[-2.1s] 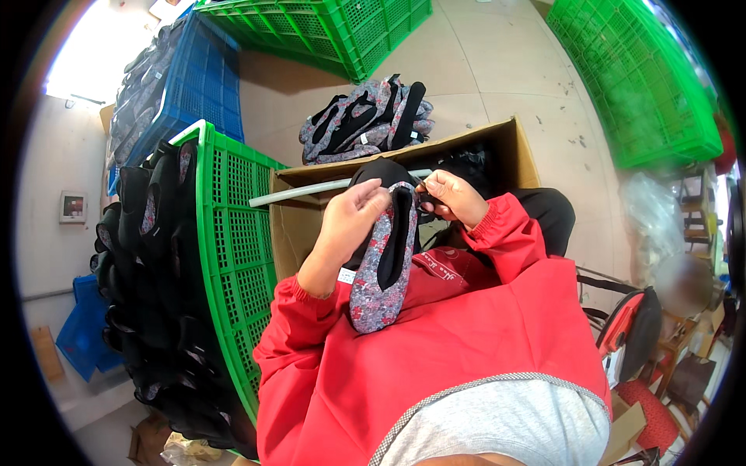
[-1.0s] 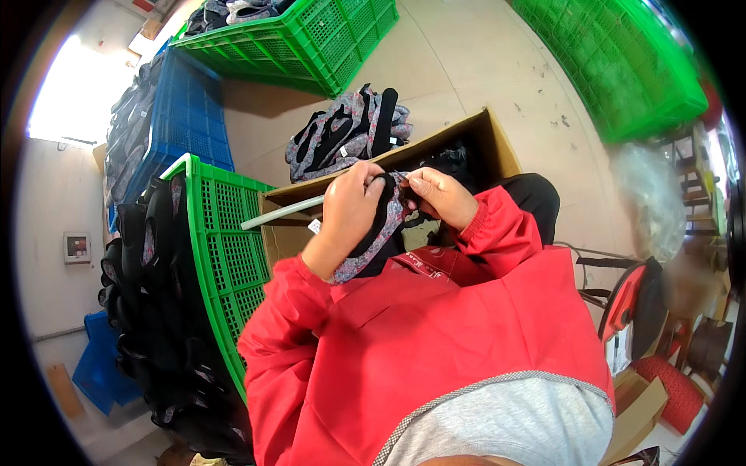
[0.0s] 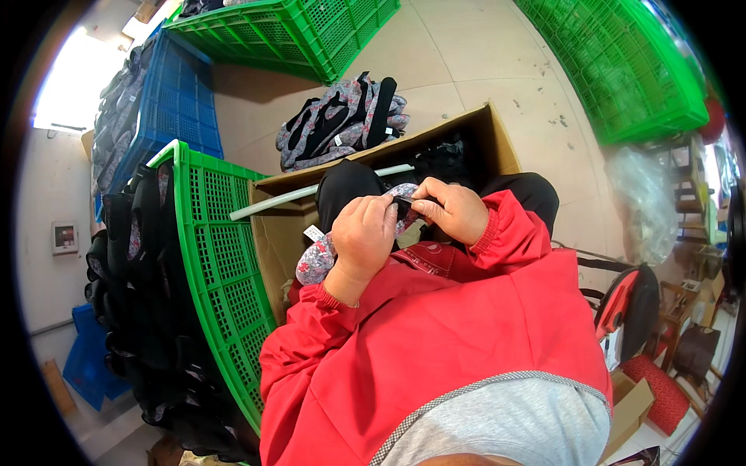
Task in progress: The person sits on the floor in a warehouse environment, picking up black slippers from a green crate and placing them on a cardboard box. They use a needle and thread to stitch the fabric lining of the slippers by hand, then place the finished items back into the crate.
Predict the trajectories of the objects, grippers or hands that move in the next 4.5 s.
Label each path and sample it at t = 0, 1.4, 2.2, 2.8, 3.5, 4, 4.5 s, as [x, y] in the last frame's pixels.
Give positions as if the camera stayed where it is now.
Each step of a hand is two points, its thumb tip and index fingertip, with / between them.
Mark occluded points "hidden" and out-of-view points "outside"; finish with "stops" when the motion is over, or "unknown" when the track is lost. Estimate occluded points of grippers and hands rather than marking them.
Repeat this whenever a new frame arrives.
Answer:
black slipper with floral lining: [323, 249] [333, 244] [331, 245] [336, 208] [362, 252] [357, 261] [358, 263]
small scissors: [408, 202] [429, 210] [427, 208] [416, 194] [436, 220] [441, 223] [450, 211]
left hand: [391, 207]/[389, 201] [408, 211]/[407, 205] [405, 210]/[404, 205] [281, 185]/[271, 163] [322, 256]/[314, 234] [403, 242]/[403, 236] [404, 228]/[400, 234]
right hand: [415, 204]/[420, 202] [434, 204]/[430, 204] [433, 206]/[432, 205] [405, 213]/[404, 192] [415, 252]/[411, 210] [420, 246]/[416, 216] [424, 229]/[426, 206]

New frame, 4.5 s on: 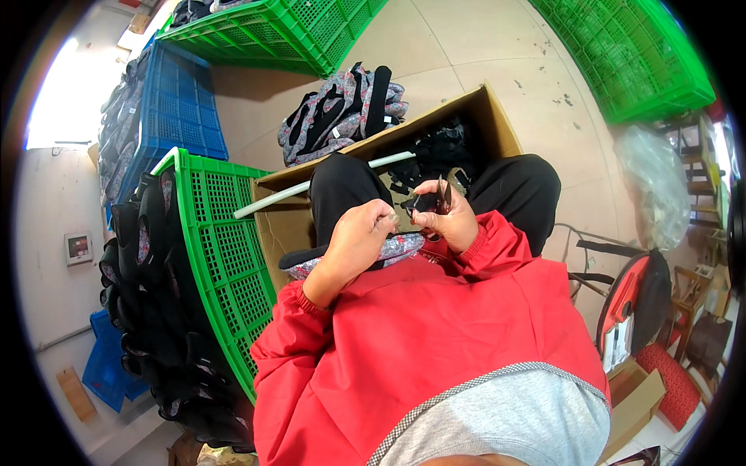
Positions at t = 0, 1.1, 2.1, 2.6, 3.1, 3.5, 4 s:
small scissors: [442, 198] [421, 218] [436, 206] [424, 227] [419, 227] stops
right hand: [415, 218]/[418, 194] [410, 227]/[418, 222] [438, 195]/[433, 198] [427, 235]/[425, 223] [424, 238]/[419, 227] [422, 236]/[420, 225] [416, 234]/[416, 226]

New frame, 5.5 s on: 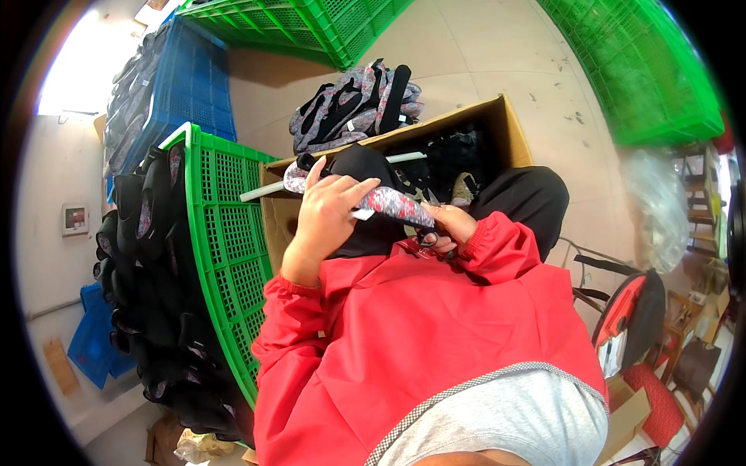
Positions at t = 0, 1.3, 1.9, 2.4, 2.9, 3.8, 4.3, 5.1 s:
black slipper with floral lining: [371, 200] [379, 196] [386, 202] [382, 207] [379, 195] [374, 174] [377, 207] [400, 228]
small scissors: [429, 238] [450, 192] [442, 192] [414, 188] [411, 187] [445, 191] [396, 153] hidden
left hand: [354, 207]/[375, 183] [382, 189]/[374, 168] [393, 182]/[387, 179] [393, 181]/[389, 180] unknown
right hand: [422, 206]/[416, 222] [431, 197]/[429, 191] [431, 204]/[431, 183] [418, 198]/[417, 183] [416, 195]/[414, 185] [420, 226]/[428, 208] [392, 161]/[392, 140] [406, 147]/[406, 123]

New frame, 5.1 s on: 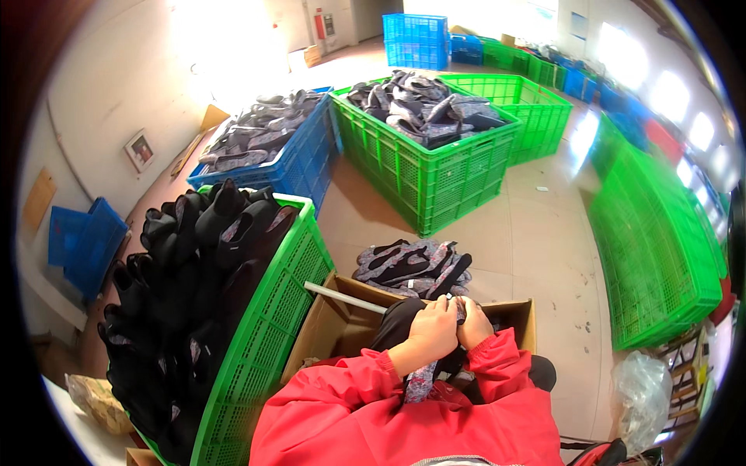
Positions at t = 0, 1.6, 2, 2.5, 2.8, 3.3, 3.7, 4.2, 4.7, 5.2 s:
black slipper with floral lining: [427, 367] [438, 362] [415, 338] [440, 314] [465, 330] [439, 352] [407, 349] [406, 340] [400, 337] [398, 334]
small scissors: hidden [456, 336] [442, 357] [491, 344] [498, 360] hidden hidden hidden [417, 320] hidden
left hand: [450, 327]/[452, 300] [438, 345]/[445, 322] [403, 331]/[403, 290] [387, 313]/[384, 300] [462, 328]/[463, 328] [426, 342]/[425, 352] [400, 333]/[395, 337] [395, 328]/[388, 327] [398, 351]/[392, 349] [395, 349]/[389, 346]
right hand: [455, 315]/[462, 298] [443, 345]/[439, 342] [439, 354]/[426, 360] [472, 341]/[477, 338] [483, 354]/[492, 352] [444, 372]/[448, 363] [405, 353]/[414, 347] [405, 340]/[414, 335] [401, 326]/[413, 326] [399, 324]/[410, 328]

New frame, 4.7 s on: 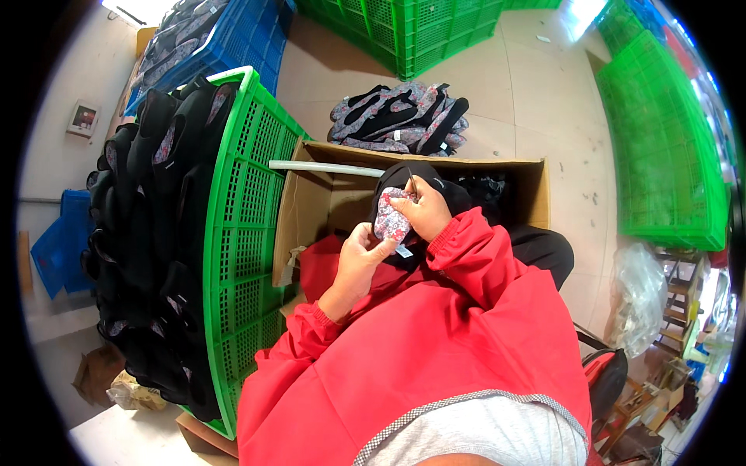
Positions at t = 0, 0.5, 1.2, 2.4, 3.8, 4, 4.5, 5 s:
black slipper with floral lining: [394, 216] [391, 214] [409, 206] [414, 177] [412, 227] [405, 232] [215, 238] [128, 271]
small scissors: [413, 190] hidden hidden [438, 191] hidden hidden [446, 243] [456, 238]
left hand: [393, 236]/[386, 233] [389, 234]/[381, 232] [364, 208]/[368, 197] [396, 160]/[394, 155] [373, 189]/[359, 169] [360, 188]/[356, 182] [229, 256]/[202, 255] [159, 307]/[154, 296]
right hand: [393, 200]/[408, 198] [390, 200]/[405, 202] [449, 195]/[450, 185] [418, 199]/[429, 195] [441, 220]/[436, 219] [450, 216]/[445, 215] [448, 229]/[445, 225] [440, 239]/[436, 239]

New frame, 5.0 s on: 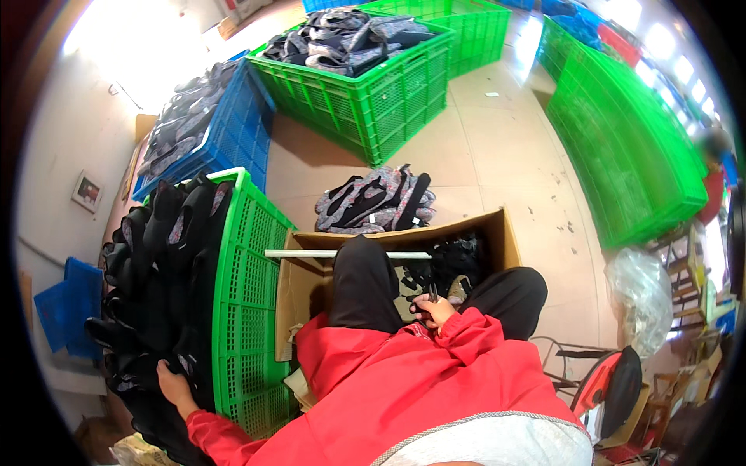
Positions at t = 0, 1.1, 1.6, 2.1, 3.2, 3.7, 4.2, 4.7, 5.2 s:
black slipper with floral lining: [140, 340] [144, 373] [144, 373] [144, 373] hidden hidden hidden hidden hidden
small scissors: [432, 296] hidden hidden hidden [430, 314] [432, 304] [454, 306] [431, 316] [430, 314]
black slipper with floral lining: [410, 200] [410, 200] [410, 200] [410, 200] [416, 200] [394, 186] [395, 308] [396, 327] [389, 328]
right hand: [418, 300]/[415, 301] [434, 312]/[431, 311] [437, 315]/[434, 314] [435, 316]/[432, 316] [419, 313]/[417, 315] [420, 309]/[418, 309] [444, 304]/[439, 298] [417, 317]/[418, 312] [419, 317]/[422, 312]

